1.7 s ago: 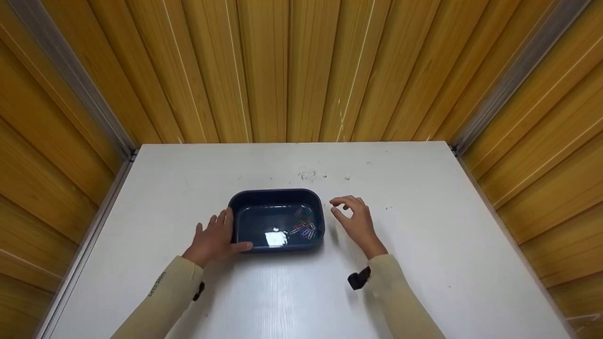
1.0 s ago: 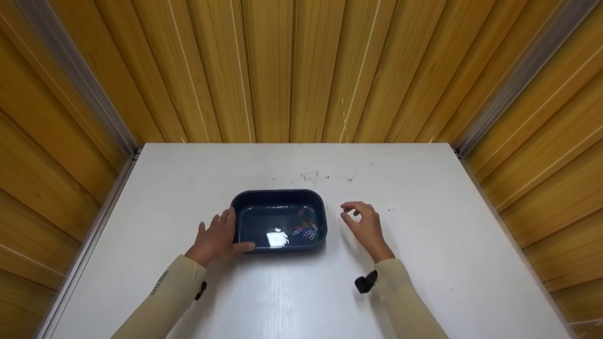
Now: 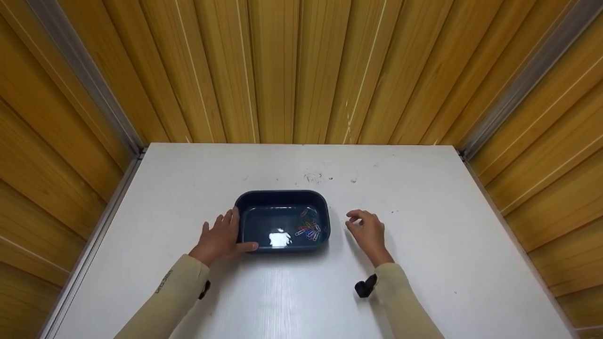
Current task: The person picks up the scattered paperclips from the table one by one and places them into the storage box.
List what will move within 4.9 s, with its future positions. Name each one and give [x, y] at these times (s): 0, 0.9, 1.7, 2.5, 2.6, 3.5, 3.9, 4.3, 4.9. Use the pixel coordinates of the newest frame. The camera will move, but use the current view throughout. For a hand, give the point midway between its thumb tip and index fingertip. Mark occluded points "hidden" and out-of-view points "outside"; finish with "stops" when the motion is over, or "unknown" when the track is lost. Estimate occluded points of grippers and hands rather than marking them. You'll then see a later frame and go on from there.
pale blue paperclip: hidden hidden [342, 225] [344, 219] [343, 217] [322, 211] [316, 211] [312, 209] [308, 210]
right hand: [352, 222] [348, 226] [349, 227] [350, 222] [348, 221] [328, 215] [325, 214] [322, 214] [316, 214]

